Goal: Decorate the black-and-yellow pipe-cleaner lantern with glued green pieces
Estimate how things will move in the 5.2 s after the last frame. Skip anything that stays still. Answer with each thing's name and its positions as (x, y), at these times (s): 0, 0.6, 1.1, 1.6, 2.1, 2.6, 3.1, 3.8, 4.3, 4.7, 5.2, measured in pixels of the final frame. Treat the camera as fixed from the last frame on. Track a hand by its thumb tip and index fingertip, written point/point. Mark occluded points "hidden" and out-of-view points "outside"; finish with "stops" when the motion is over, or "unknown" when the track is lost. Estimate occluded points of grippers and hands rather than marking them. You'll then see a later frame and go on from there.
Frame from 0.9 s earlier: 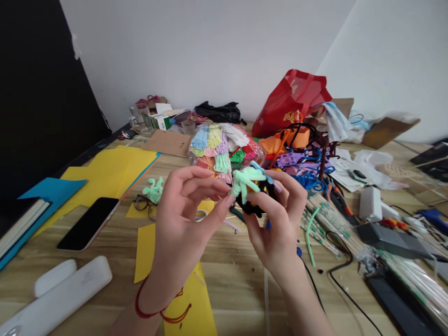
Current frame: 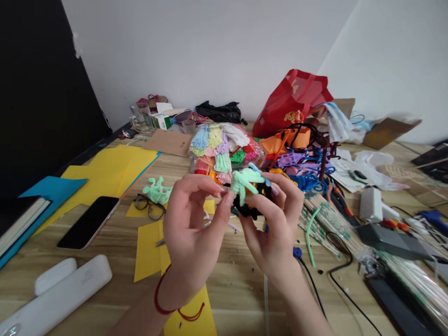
black-and-yellow pipe-cleaner lantern with green roof: (250, 193) (249, 194) (242, 201) (243, 204) (248, 205) (249, 206) (249, 203) (256, 201) (264, 200) stops
left hand: (236, 194)/(223, 195) (234, 194)/(215, 184) (251, 223)/(245, 174) (246, 224)/(262, 183) (248, 224)/(272, 185) (254, 215)/(255, 210) (247, 211)/(253, 213) (251, 211)/(258, 214) (256, 212)/(265, 218) stops
right hand: (247, 208)/(242, 202) (243, 210)/(246, 202) (242, 217)/(257, 197) (270, 201)/(259, 203) (262, 206)/(264, 207) (264, 199)/(266, 200) (264, 196)/(266, 200) (272, 203)/(277, 200) (281, 205)/(287, 200) (283, 205)/(289, 209) (278, 202)/(286, 199)

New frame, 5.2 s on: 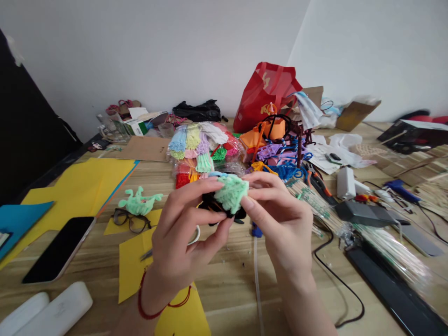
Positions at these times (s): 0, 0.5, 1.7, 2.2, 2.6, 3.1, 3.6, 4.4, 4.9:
black-and-yellow pipe-cleaner lantern with green roof: (225, 200) (227, 200) (218, 188) (221, 190) (221, 189) (217, 189) (176, 184) (204, 189) (206, 214)
left hand: (222, 213)/(228, 222) (224, 215)/(231, 225) (217, 203)/(218, 205) (218, 204)/(219, 207) (214, 198)/(215, 201) (212, 198)/(212, 199) (177, 179)/(172, 182) (195, 187)/(193, 191) (184, 189)/(185, 190)
right hand: (240, 201)/(243, 197) (244, 201)/(251, 202) (229, 204)/(226, 189) (230, 201)/(229, 193) (228, 206)/(229, 192) (234, 199)/(225, 196) (289, 170)/(290, 176) (235, 184)/(227, 175) (211, 226)/(204, 203)

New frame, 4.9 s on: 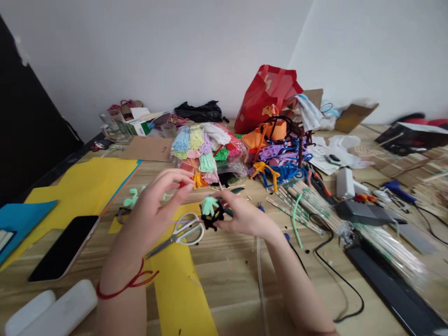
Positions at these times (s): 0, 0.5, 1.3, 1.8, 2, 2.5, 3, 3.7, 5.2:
black-and-yellow pipe-cleaner lantern with green roof: (212, 212) (213, 234) (192, 262) stops
long light-green pipe cleaner: (294, 219) (294, 219) (287, 182) (238, 173) (233, 173) (240, 176) (241, 165) (235, 218) (251, 241)
left hand: (194, 187)/(194, 187) (187, 186)/(189, 190) (208, 202)/(210, 207) (228, 202)/(225, 206) (220, 198)/(219, 206) (221, 196)/(222, 204) (220, 201)/(218, 206) (221, 189)/(220, 188) (217, 198)/(218, 199)
right hand: (217, 224)/(209, 202) (229, 248)/(222, 213) (275, 201)/(276, 201) (225, 196)/(230, 194) (223, 192)/(227, 193) (233, 183)/(237, 183) (230, 195)/(222, 195) (223, 196)/(220, 195) (219, 206)/(224, 207)

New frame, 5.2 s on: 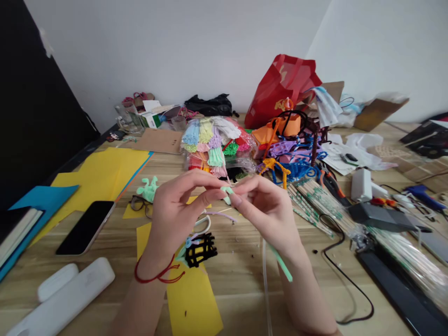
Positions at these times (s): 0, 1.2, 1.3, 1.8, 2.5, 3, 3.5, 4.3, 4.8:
long light-green pipe cleaner: (261, 233) (266, 231) (265, 234) (230, 198) (243, 209) (245, 211) (241, 204) (253, 225) (249, 232)
left hand: (227, 190)/(229, 190) (220, 188)/(222, 194) (220, 187)/(219, 194) (225, 193)/(230, 193) (230, 194)/(228, 204) (231, 199)/(227, 202) (224, 191)/(217, 207) (229, 204)/(223, 205) (230, 209)/(224, 210)
right hand: (229, 198)/(234, 199) (228, 196)/(222, 210) (225, 198)/(221, 210) (231, 197)/(234, 216) (232, 196)/(231, 211) (233, 202)/(232, 217) (228, 205)/(223, 210) (230, 204)/(228, 216) (229, 212)/(230, 224)

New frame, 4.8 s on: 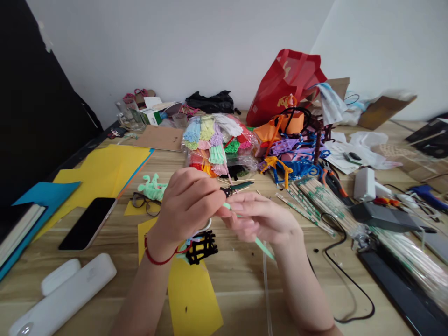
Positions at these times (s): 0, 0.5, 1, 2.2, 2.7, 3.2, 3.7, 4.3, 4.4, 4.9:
long light-green pipe cleaner: (251, 231) (241, 204) (236, 192) (236, 158) (248, 146) (257, 142) (264, 141) (276, 138) (267, 141) (206, 189)
dark-green-handled wire cutters: (232, 190) (232, 190) (232, 190) (232, 190) (233, 180) (218, 186) (233, 187) (229, 192) (230, 191) (226, 186)
left hand: (231, 207)/(225, 208) (222, 188)/(215, 207) (215, 177)/(206, 203) (202, 168)/(205, 170) (205, 174)/(209, 169) (211, 178)/(216, 175) (218, 182)/(229, 177) (211, 183)/(222, 178) (212, 181)/(223, 178) (199, 166)/(206, 158)
right hand: (231, 210)/(231, 223) (227, 206)/(227, 211) (235, 199)/(229, 194) (233, 196)/(234, 186) (234, 193)/(232, 176) (227, 210)/(219, 190) (230, 210)/(220, 193) (227, 217)/(225, 205) (228, 215)/(227, 205) (221, 196)/(228, 189)

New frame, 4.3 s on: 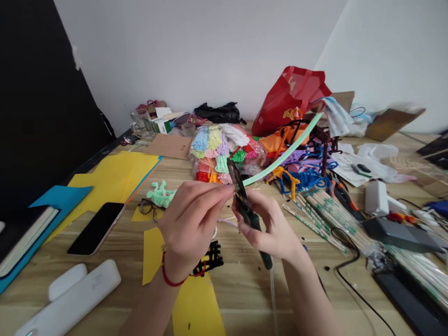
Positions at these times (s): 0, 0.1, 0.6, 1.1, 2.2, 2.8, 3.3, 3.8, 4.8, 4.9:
black-and-yellow pipe-cleaner lantern with green roof: (207, 259) (207, 259) (207, 259) (207, 259) (233, 197) (240, 202) (239, 196) (283, 196) (286, 205) (287, 206)
long light-green pipe cleaner: (287, 153) (278, 155) (215, 190) stops
dark-green-handled wire cutters: (246, 205) (245, 205) (234, 196) (233, 212) (239, 227) stops
small folded light-green pipe-cleaner piece: hidden hidden (215, 173) (210, 169) (200, 184) (232, 202) (230, 196) (231, 189) stops
left hand: (223, 194)/(235, 190) (223, 192)/(236, 190) (212, 177)/(219, 169) (207, 175)/(210, 164) (190, 177)/(195, 180) (220, 214)/(227, 218) (213, 207)/(229, 207) (225, 201)/(232, 205) unknown
right hand: (237, 229)/(235, 216) (238, 226)/(237, 216) (229, 206)/(235, 199) (230, 211)/(232, 201) (236, 214)/(247, 196) (253, 218)/(253, 197) (250, 208)/(247, 183) (294, 187)/(265, 195) (299, 204)/(268, 190) (300, 208)/(270, 195)

